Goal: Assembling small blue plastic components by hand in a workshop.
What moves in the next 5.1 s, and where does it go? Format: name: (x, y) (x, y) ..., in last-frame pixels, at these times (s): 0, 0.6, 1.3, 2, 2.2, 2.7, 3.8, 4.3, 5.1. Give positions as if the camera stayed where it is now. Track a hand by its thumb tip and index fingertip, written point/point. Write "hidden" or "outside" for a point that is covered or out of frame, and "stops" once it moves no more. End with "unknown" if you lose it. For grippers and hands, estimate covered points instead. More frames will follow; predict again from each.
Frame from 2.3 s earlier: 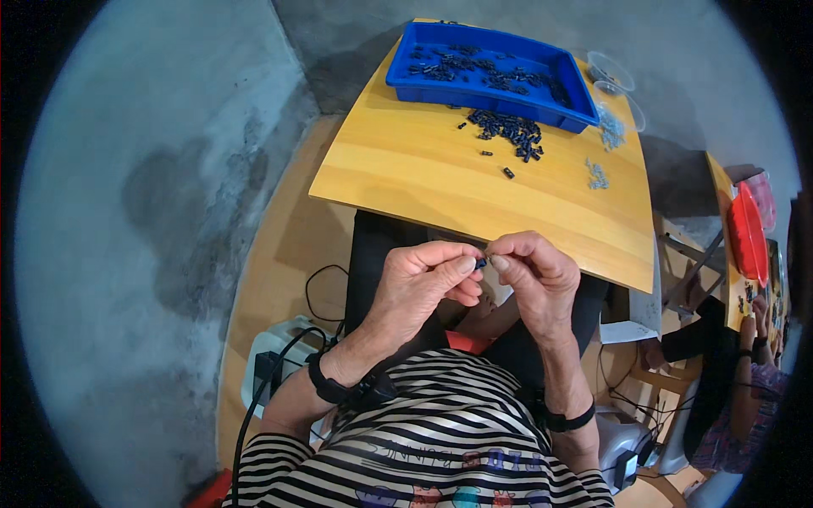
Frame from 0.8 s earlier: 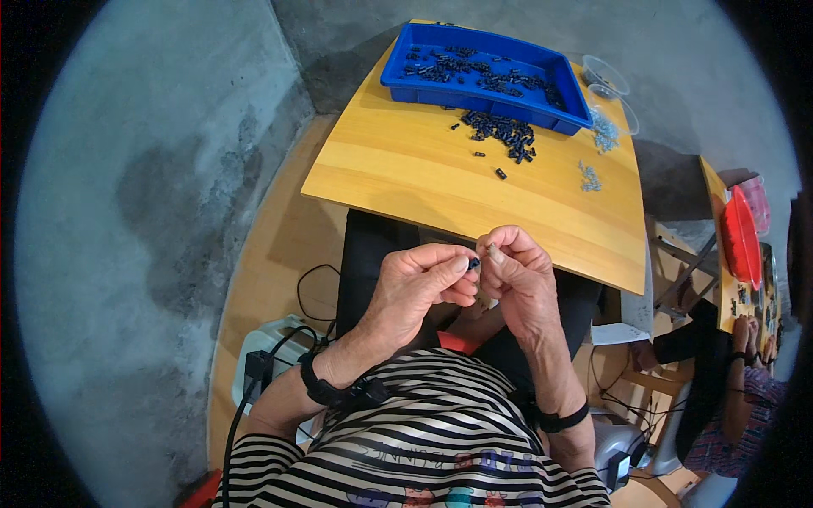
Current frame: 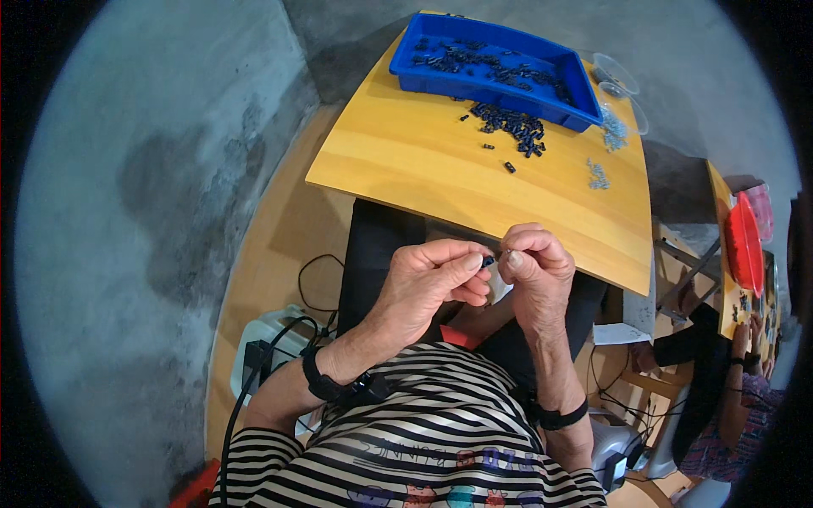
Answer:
small dark blue plastic housing: (488, 260) (486, 264) (477, 272) (484, 267) (486, 266) (483, 268) (498, 271) (477, 269) (458, 235)
tiny light blue plastic insert: hidden hidden hidden (488, 265) (490, 264) hidden (500, 269) (479, 268) (460, 234)
left hand: (474, 256)/(485, 253) (474, 259)/(484, 257) (466, 261)/(478, 263) (473, 261)/(483, 264) (476, 263)/(485, 266) (477, 261)/(485, 260) (494, 274)/(498, 267) (476, 272)/(479, 266) (456, 239)/(459, 232)
right hand: (506, 257)/(510, 246) (493, 265)/(499, 258) (483, 278)/(486, 264) (489, 268)/(490, 255) (493, 270)/(493, 257) (487, 272)/(493, 261) (506, 268)/(501, 255) (490, 268)/(486, 262) (568, 195)/(571, 186)

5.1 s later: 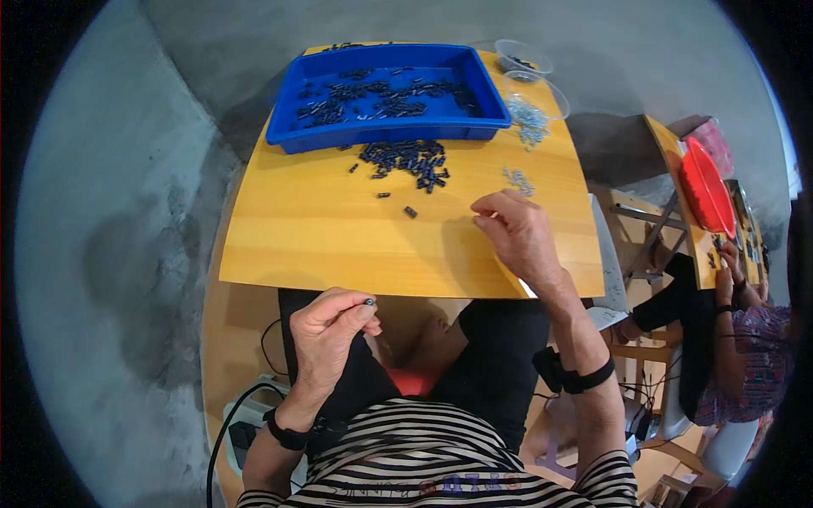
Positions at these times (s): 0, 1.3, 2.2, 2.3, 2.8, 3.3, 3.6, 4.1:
small dark blue plastic housing: (368, 302) (372, 302) (387, 333) (386, 335) (388, 335) (380, 328) (374, 327) (366, 323)
small dark blue plastic shell piece: (382, 194) hidden (394, 320) (393, 322) (395, 326) (388, 322) (382, 321) (373, 318)
tiny light blue plastic insert: (370, 301) (372, 300) (389, 331) (388, 333) hidden hidden hidden hidden
left hand: (367, 308)/(368, 299) (366, 308)/(371, 301) (384, 341)/(385, 328) (383, 343)/(384, 331) (382, 344)/(387, 331) (375, 339)/(385, 327) (364, 336)/(378, 324) (356, 330)/(366, 317)
right hand: (484, 219)/(485, 209) (390, 191)/(393, 191) (398, 320)/(386, 307) (398, 321)/(386, 310) (394, 331)/(387, 318) (383, 325)/(379, 314) (375, 326)/(369, 317) (366, 322)/(357, 309)

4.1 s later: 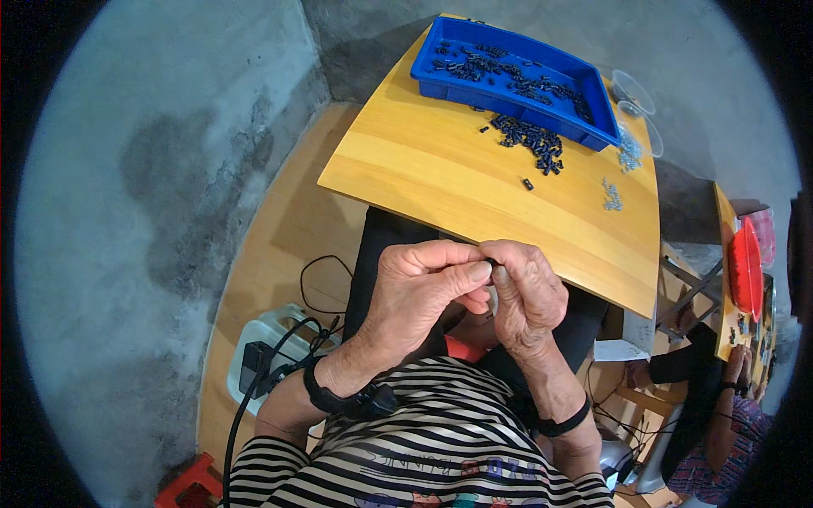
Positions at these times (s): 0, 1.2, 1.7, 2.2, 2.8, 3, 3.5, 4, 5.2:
left hand: (482, 267)/(489, 259) (483, 271)/(491, 266) (479, 259)/(488, 269) (477, 267)/(487, 265) (473, 266)/(481, 267) (475, 267)/(481, 268) (477, 273)/(479, 264) (477, 274)/(484, 267) (511, 213)/(507, 202)
right hand: (491, 263)/(490, 247) (502, 247)/(488, 245) (500, 242)/(486, 245) (495, 248)/(485, 252) (483, 252)/(492, 260) (486, 250)/(490, 260) (495, 240)/(483, 255) (493, 245)/(483, 253) (511, 199)/(513, 201)

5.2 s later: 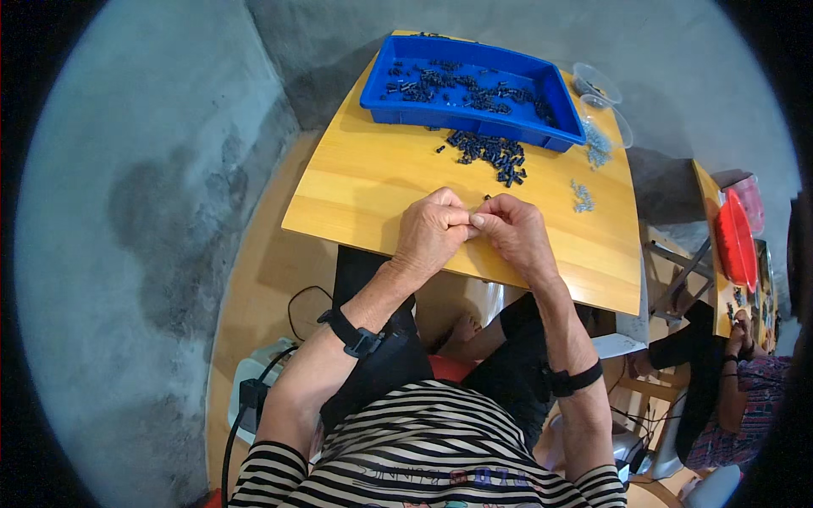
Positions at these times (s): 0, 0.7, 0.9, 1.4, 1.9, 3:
right hand: (475, 216)/(478, 218) (472, 222)/(477, 222) (474, 222)/(477, 222) (492, 195)/(488, 204) (463, 135)/(451, 143) (425, 167)/(422, 167)

